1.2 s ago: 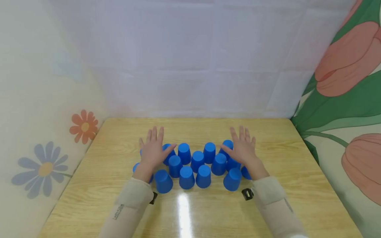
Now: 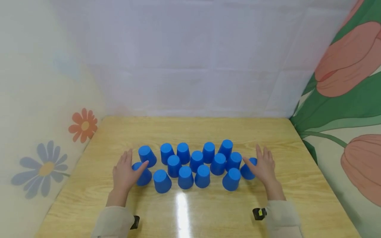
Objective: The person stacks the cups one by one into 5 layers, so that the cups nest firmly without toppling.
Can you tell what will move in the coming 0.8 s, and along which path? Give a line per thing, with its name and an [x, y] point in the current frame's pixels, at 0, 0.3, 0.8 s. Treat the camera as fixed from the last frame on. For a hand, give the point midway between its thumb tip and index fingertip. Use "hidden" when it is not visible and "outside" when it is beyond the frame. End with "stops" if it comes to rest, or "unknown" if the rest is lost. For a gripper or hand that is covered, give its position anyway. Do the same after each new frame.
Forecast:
left hand: [128, 154] [126, 158] [128, 163]
right hand: [238, 150] [240, 154] [240, 158]

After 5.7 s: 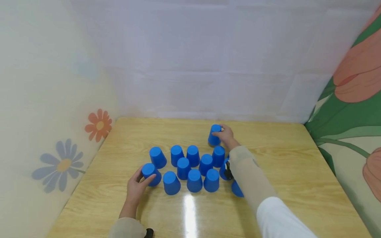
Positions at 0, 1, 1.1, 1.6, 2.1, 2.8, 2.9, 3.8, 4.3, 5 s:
blue plastic cup: [151, 175] [151, 174] [151, 174] [151, 174] [149, 174] [138, 167] [137, 165] [138, 144] [146, 135] [162, 127]

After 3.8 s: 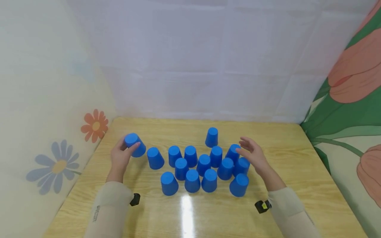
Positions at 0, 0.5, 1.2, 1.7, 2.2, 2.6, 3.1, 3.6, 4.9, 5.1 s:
blue plastic cup: [135, 145] [144, 136] [160, 127] [171, 124] [183, 124] [188, 127] [191, 131] [192, 133] [198, 135] [198, 136]
left hand: [123, 139] [131, 130] [148, 120] [160, 117] [172, 117] [176, 119] [180, 124] [181, 126] [187, 128] [187, 129]
right hand: [225, 142] [236, 150] [241, 162] [239, 167] [234, 174] [231, 175] [228, 177] stops

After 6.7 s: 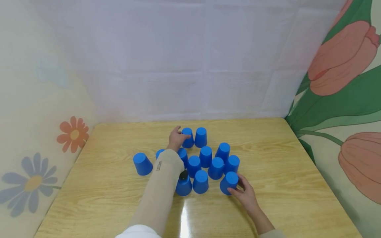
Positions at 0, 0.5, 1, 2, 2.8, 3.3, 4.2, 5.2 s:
blue plastic cup: [229, 183] [229, 183] [230, 184] [226, 176] [222, 165] [223, 153] [227, 132] [224, 130]
left hand: [173, 130] [170, 121] [168, 110] [158, 121] [163, 146] [156, 158] [148, 174] [146, 180]
right hand: [218, 178] [217, 177] [218, 178] [214, 170] [210, 160] [211, 149] [215, 129] [212, 127]

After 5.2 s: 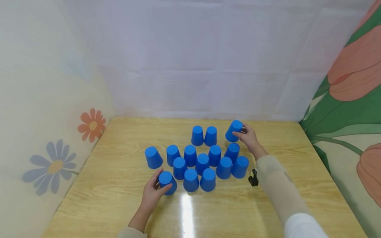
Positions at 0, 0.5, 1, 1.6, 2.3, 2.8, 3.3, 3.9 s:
blue plastic cup: [234, 131] [231, 135] [230, 138] [228, 139] [224, 137] stops
blue plastic cup: [167, 182] [167, 183] [167, 183] [166, 184] [166, 184] [166, 184] [162, 180] [159, 167]
right hand: [222, 127] [221, 130] [219, 133] [218, 136] [216, 135] [215, 133] [219, 132] [225, 134]

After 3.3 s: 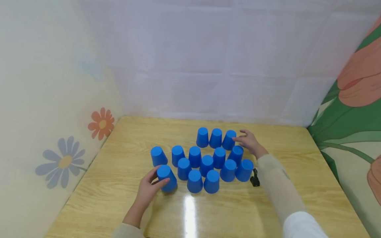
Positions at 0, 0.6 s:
blue plastic cup: [167, 178] [164, 166]
left hand: [154, 170] [151, 159]

